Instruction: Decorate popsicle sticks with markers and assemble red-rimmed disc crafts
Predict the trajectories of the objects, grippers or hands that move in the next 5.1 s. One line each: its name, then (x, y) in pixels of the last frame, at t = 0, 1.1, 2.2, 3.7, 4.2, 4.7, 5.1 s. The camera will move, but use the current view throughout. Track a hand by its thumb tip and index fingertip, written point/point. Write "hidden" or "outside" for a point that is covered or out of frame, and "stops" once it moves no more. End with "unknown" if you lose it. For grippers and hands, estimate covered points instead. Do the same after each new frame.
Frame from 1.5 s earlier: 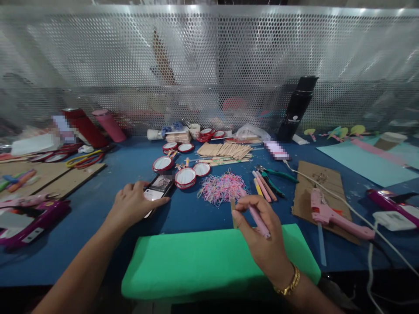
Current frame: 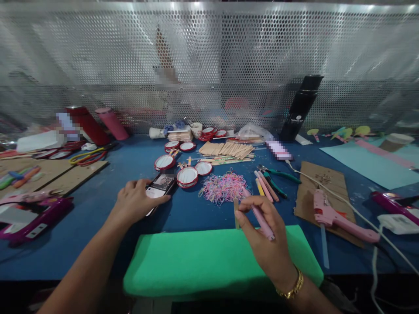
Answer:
black smartphone: (159, 189) (159, 190) (159, 200) stops
pink marker: (263, 222) (262, 221) (261, 217) (282, 198) (267, 181) (268, 202) (278, 212)
wooden popsicle stick: (237, 214) (237, 214) (237, 214) (234, 203) (229, 185) (227, 194) (221, 191)
right hand: (240, 211)/(242, 206) (240, 212)/(243, 207) (240, 209)/(242, 204) (274, 196)/(263, 187) (259, 196)/(254, 189) (257, 205)/(250, 196) (265, 207)/(264, 207)

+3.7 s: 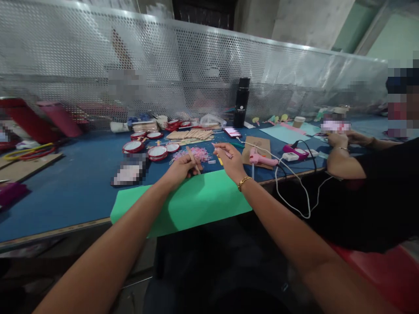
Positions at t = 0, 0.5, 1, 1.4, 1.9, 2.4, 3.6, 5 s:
pink marker: (225, 153) (217, 147) (214, 154) (220, 157) (218, 158) (221, 156) (208, 153) (208, 153)
wooden popsicle stick: (193, 160) (187, 148) (186, 152) (182, 153) (182, 155) (182, 153) (185, 149) (185, 147)
yellow marker: (220, 160) (220, 160) (220, 160) (220, 160) (220, 160) (220, 160) (220, 160) (214, 153)
left hand: (201, 162)/(199, 164) (197, 152)/(195, 154) (202, 152)/(196, 157) (195, 149)/(190, 154) (199, 152)/(192, 155) (199, 153)/(194, 153) (191, 152)/(191, 155) (196, 147)/(193, 160)
right hand: (218, 150)/(212, 148) (212, 158)/(209, 154) (206, 154)/(202, 151) (210, 154)/(211, 155) (209, 153)/(212, 158) (209, 149)/(211, 157) (215, 157)/(219, 158) (202, 153)/(202, 150)

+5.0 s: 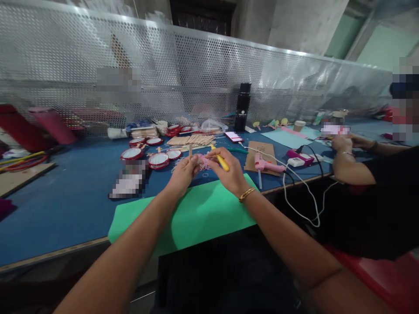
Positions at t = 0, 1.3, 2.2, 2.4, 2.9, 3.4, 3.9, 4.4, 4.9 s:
wooden popsicle stick: (191, 154) (198, 166) (195, 168) (196, 169) (197, 174) (194, 174) stops
yellow marker: (221, 160) (218, 154) (213, 158) (213, 158) (213, 155) (209, 161) (207, 161) (206, 163) (202, 164)
left hand: (202, 154)/(199, 167) (207, 166)/(205, 173) (203, 168)/(201, 174) (204, 167)/(202, 176) (202, 171)/(199, 181) (199, 172)/(195, 184) stops
right hand: (209, 161)/(209, 157) (211, 149)/(207, 147) (203, 155)/(202, 154) (203, 156)/(203, 155) (201, 153)/(200, 153) (200, 160)/(199, 160) (199, 163)/(196, 160) (198, 163)/(199, 165) (195, 164)/(196, 165)

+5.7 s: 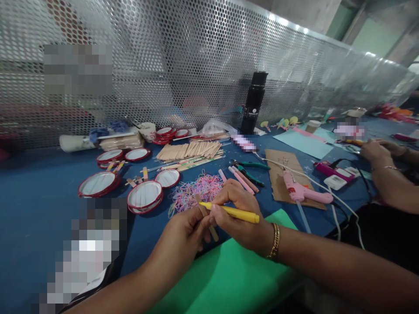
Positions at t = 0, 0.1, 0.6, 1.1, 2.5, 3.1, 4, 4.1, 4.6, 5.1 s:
right hand: (215, 204)/(219, 211) (217, 199)/(221, 207) (217, 204)/(210, 205) (217, 209)/(221, 215) (220, 205)/(225, 213) (218, 208)/(223, 216) (219, 209)/(223, 216) (218, 209)/(222, 216) (220, 204)/(225, 212) (222, 207)/(224, 210)

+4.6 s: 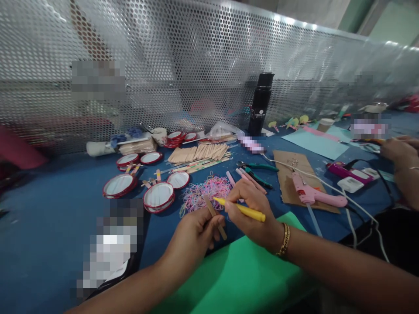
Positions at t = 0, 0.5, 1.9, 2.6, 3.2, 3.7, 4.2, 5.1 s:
right hand: (228, 204)/(233, 212) (230, 208)/(232, 210) (228, 202)/(232, 209) (228, 206)/(233, 213) (225, 210)/(229, 217) (227, 208)/(232, 215) (225, 210)/(231, 215) (226, 207)/(226, 205)

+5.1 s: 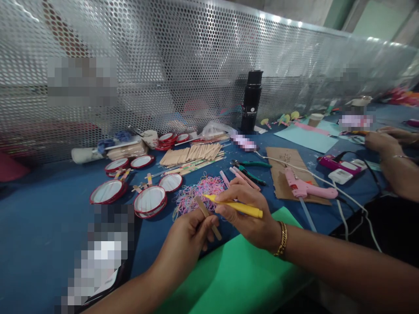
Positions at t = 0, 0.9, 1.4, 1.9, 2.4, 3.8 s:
yellow marker: (235, 206) (231, 217) (232, 216) (230, 216) (231, 215) (233, 211)
right hand: (218, 208)/(217, 206) (216, 215)/(221, 218) (218, 210)/(224, 217) (217, 213)/(223, 218) (218, 211)/(224, 218) (219, 208)/(226, 215)

